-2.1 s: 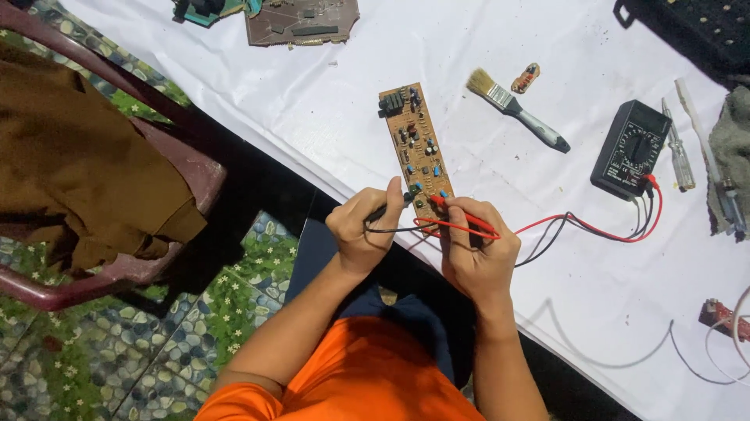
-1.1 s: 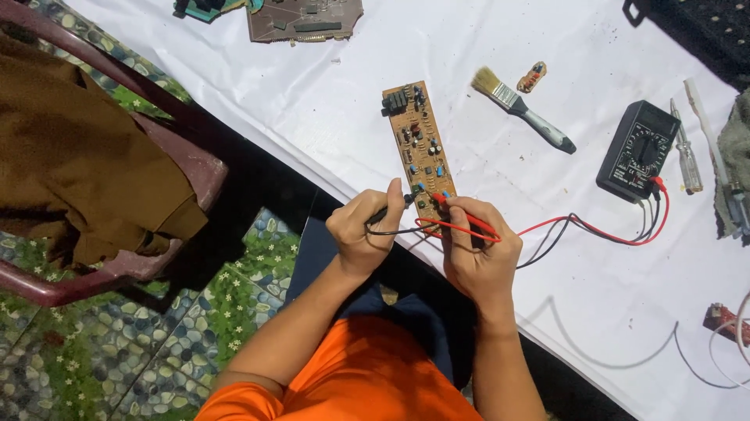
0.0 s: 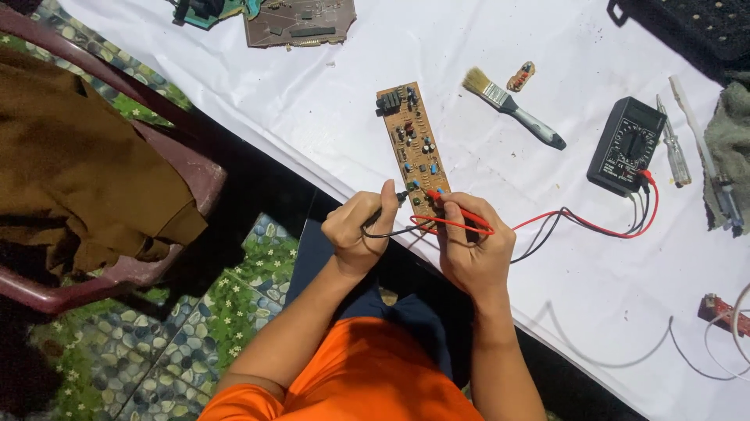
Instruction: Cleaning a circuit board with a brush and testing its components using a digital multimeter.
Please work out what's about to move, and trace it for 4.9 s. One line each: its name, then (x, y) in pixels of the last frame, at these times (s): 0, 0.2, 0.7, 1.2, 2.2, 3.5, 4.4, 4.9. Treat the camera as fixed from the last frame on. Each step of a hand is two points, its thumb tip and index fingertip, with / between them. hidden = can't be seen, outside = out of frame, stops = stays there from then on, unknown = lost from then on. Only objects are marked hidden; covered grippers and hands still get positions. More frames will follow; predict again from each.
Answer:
red multimeter probe: (462, 212) (461, 210) (456, 208) (456, 208) (457, 208) (455, 184) (454, 172) (451, 171)
black multimeter probe: (377, 213) (379, 212) (378, 210) (381, 215) (389, 225) (373, 205) (370, 186) (374, 183)
left hand: (392, 183)/(387, 219) (393, 183)/(390, 218) (395, 180)/(391, 213) (398, 184)/(390, 222) (410, 191)/(399, 220) (388, 172)/(383, 209) (385, 150)/(385, 188) (384, 148)/(382, 188)
right hand: (449, 201)/(443, 200) (449, 200)/(443, 198) (444, 202)/(439, 198) (445, 200)/(438, 196) (444, 200)/(437, 196) (438, 173)/(427, 175) (442, 162)/(432, 160) (437, 163)/(428, 160)

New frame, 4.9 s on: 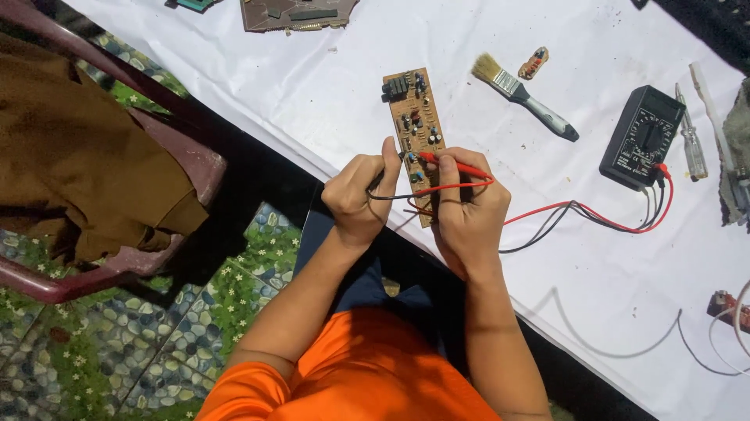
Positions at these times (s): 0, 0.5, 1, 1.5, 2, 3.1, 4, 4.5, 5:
red multimeter probe: (459, 166) (457, 165) (460, 159) (452, 153) (449, 154) (438, 160) stops
black multimeter probe: (379, 178) (375, 175) (372, 173) (367, 157) (367, 149) stops
left hand: (389, 141)/(387, 183) (388, 140)/(385, 180) (385, 137)/(383, 180) (381, 118)/(377, 167) (380, 111)/(377, 159) (383, 111)/(379, 157) (381, 107)/(379, 153) stops
right hand: (446, 157)/(436, 154) (444, 156)/(434, 153) (447, 149)/(438, 144) (438, 145)/(428, 138) (435, 145)/(424, 140) (427, 148)/(417, 140) stops

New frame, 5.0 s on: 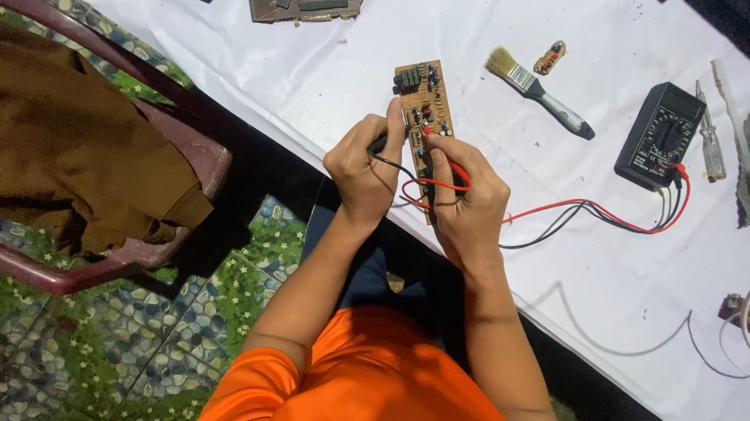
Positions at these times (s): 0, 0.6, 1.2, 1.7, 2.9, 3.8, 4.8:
red multimeter probe: (451, 161) (450, 161) (508, 187) (511, 229) (510, 219) (507, 221) (493, 260)
black multimeter probe: (380, 143) (381, 142) (382, 166) (410, 216) (418, 209) (420, 208) (405, 255)
left hand: (398, 106)/(393, 149) (398, 106)/(394, 147) (412, 130)/(408, 168) (443, 185)/(431, 216) (444, 178)/(433, 213) (443, 178)/(431, 215) (429, 231)/(419, 260)
right hand: (438, 149)/(428, 138) (437, 147)/(428, 137) (492, 173)/(483, 161) (502, 214)/(490, 213) (499, 206)/(486, 203) (498, 210)/(481, 206) (489, 256)/(469, 249)

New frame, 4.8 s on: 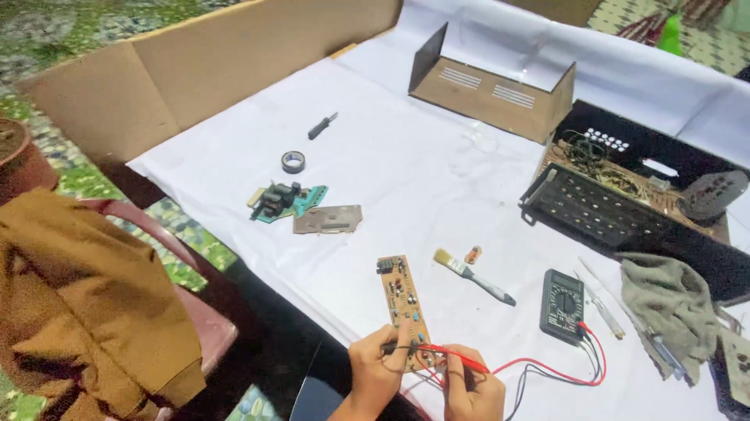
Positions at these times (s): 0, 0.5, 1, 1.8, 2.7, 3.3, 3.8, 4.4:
red multimeter probe: (462, 359) (466, 347) (462, 321) (465, 310) stops
black multimeter probe: (390, 347) (392, 335) (393, 310) (396, 302) (396, 304) (398, 303) stops
left hand: (407, 325)/(402, 353) (406, 318)/(401, 341) (404, 300)/(411, 295) (405, 286)/(401, 306) (404, 289)/(405, 302) (407, 285)/(406, 305) (407, 283)/(408, 298) (409, 285)/(409, 297)
right hand: (457, 354)/(442, 352) (454, 340)/(443, 345) (451, 320)/(442, 328) (456, 309)/(448, 310) (451, 311)/(442, 310) (451, 311)/(443, 310) stops

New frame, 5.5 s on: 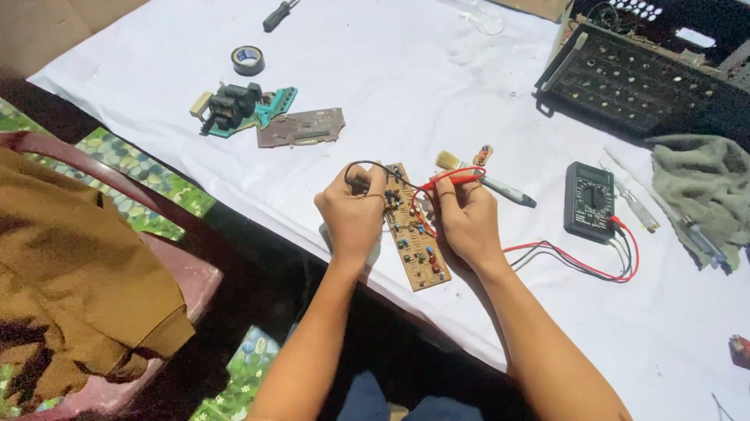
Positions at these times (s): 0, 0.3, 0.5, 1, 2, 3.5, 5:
red multimeter probe: (455, 180) (452, 180) (452, 181) (449, 182) (447, 180) (447, 171) (440, 171)
black multimeter probe: (360, 185) (371, 177) (376, 176) (382, 180) (381, 177) (380, 173) (379, 170)
left hand: (368, 170)/(370, 199) (384, 158)/(379, 190) (387, 157)/(383, 188) (392, 155)/(388, 190) (387, 157)/(387, 189) (385, 155)/(385, 185) (380, 152)/(385, 179)
right hand: (442, 178)/(430, 182) (439, 178)/(430, 186) (441, 176)/(431, 184) (438, 177)/(427, 185) (438, 177)/(427, 184) (438, 167)/(428, 178) (429, 167)/(419, 175)

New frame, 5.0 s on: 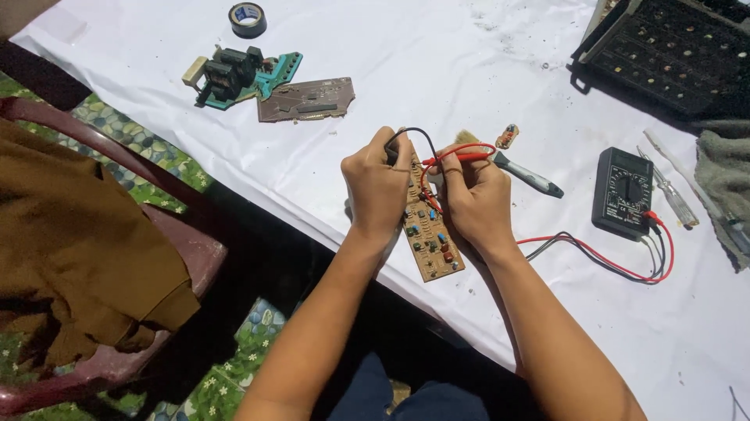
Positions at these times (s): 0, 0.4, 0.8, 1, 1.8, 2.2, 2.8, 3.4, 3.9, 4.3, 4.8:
black multimeter probe: (391, 153) (391, 151) (390, 151) (389, 150) (388, 148) (387, 148) (386, 149) (384, 148) (376, 132) (382, 136) (382, 136)
left hand: (393, 132)/(398, 163) (398, 130)/(400, 162) (395, 129)/(398, 160) (392, 129)/(395, 159) (399, 128)/(396, 159) (394, 128)/(395, 157) (396, 127)/(396, 157) (400, 124)/(397, 154) (390, 118)/(389, 146) stops

